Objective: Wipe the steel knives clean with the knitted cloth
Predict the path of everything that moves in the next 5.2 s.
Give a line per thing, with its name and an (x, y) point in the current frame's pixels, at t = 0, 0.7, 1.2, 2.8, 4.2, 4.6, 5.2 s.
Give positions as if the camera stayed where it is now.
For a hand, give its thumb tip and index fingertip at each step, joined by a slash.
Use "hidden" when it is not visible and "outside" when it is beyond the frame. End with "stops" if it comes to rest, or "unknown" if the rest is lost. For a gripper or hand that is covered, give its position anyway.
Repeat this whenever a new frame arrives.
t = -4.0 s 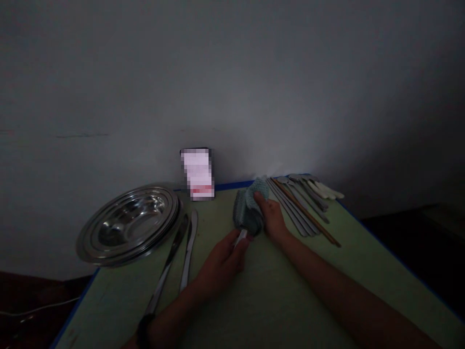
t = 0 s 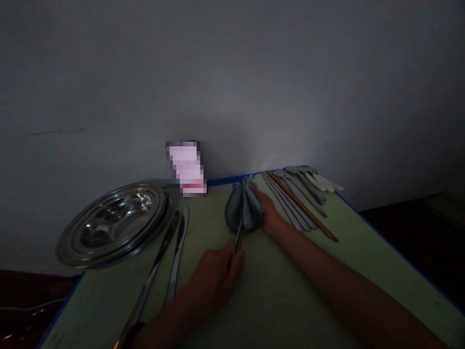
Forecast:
steel table knife: (240, 233) (237, 227) (243, 235) (250, 233) (238, 230) (236, 230) (247, 243)
blue-green knitted cloth: hidden (242, 206) (247, 205) (254, 204) hidden (243, 208) (252, 210)
left hand: (243, 251)/(241, 263) (244, 250)/(242, 258) (251, 276)/(242, 276) (251, 278)/(238, 286) (242, 253)/(240, 268) (241, 252)/(235, 268) (252, 265)/(243, 274)

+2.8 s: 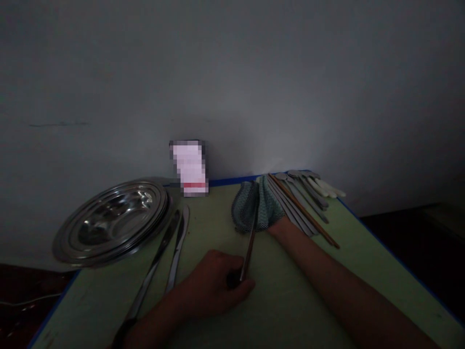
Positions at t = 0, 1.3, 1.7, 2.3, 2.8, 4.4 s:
steel table knife: (253, 236) (240, 232) (239, 232) (249, 246) (239, 190) (270, 228)
blue-green knitted cloth: (257, 206) hidden (246, 210) (255, 212) (292, 235) (371, 246)
left hand: (252, 282)/(239, 290) (245, 256)/(241, 271) (243, 254)/(236, 271) (254, 269)/(244, 277) (227, 214)/(226, 235) (200, 241)/(184, 262)

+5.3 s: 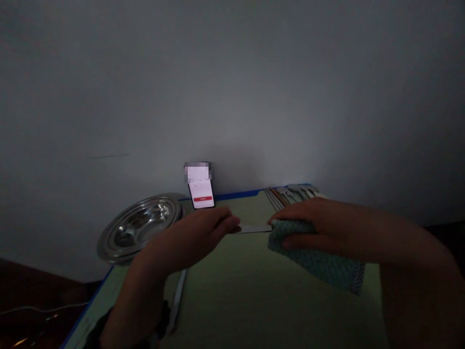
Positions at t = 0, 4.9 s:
left hand: (239, 221)/(233, 236) (228, 220)/(228, 230)

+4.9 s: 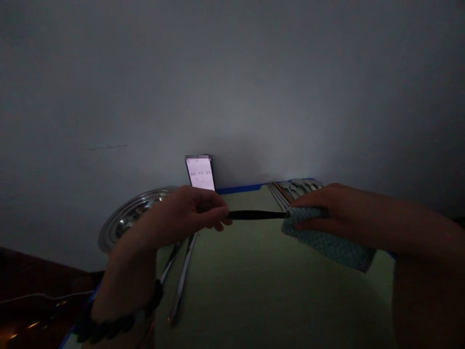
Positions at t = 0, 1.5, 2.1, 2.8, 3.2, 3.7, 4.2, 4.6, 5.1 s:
steel table knife: (269, 215) (265, 216) (258, 215) (262, 218) (248, 232) (260, 223) (246, 232) (253, 229) (249, 221)
blue-green knitted cloth: hidden (313, 235) (317, 242) (324, 242) (297, 263) (323, 247) (294, 257) (302, 247) (289, 231)
left hand: (230, 212)/(230, 222) (243, 218)/(244, 225) (236, 228)/(241, 214) (227, 225)/(228, 237) (241, 233)/(240, 250) (224, 230)/(224, 245) (241, 236)/(238, 257) (230, 230)/(227, 248) (227, 221)/(222, 243)

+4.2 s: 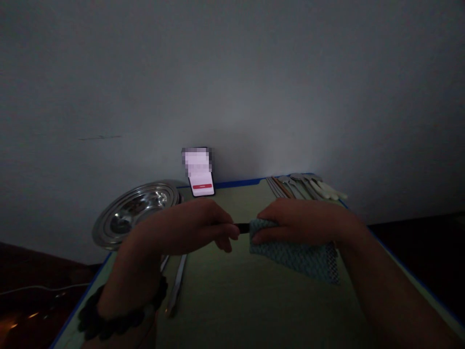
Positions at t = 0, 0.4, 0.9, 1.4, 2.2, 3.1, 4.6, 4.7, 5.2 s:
steel table knife: (246, 228) (253, 225) (249, 216) (245, 213) (247, 210) (237, 204) (253, 234) (253, 235) (247, 236)
blue-green knitted cloth: (294, 253) (302, 243) (289, 227) (286, 230) (293, 223) (265, 213) (296, 208) stops
left hand: (241, 233)/(237, 253) (229, 226)/(226, 244) (226, 217)/(221, 239) (221, 214)/(219, 234) (217, 210)/(213, 232) (215, 204)/(210, 226) (239, 236)/(239, 239) stops
right hand: (254, 241)/(266, 243) (274, 232)/(279, 240) (277, 222)/(271, 216) (266, 201)/(252, 199) (275, 199)/(263, 202) (268, 236)/(246, 198) (294, 195)/(289, 200) stops

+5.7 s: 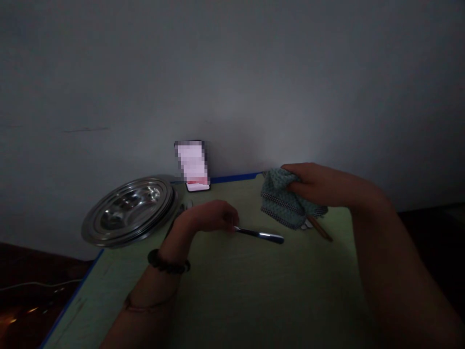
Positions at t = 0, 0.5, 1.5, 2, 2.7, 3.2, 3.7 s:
blue-green knitted cloth: (288, 199) (286, 201) (256, 197) (243, 194) (249, 197) (237, 183) (237, 221)
left hand: (232, 231)/(234, 230) (232, 230)/(231, 228) (246, 205)/(248, 194) (223, 177)/(221, 178) (219, 184)/(222, 182) (210, 196)/(214, 195) (216, 210)/(220, 203)
right hand: (286, 187)/(283, 191) (283, 189)/(278, 194) (254, 180)/(258, 183) (263, 175)/(258, 165) (267, 176)/(263, 175) (262, 187)/(258, 186) (259, 200)/(249, 197)

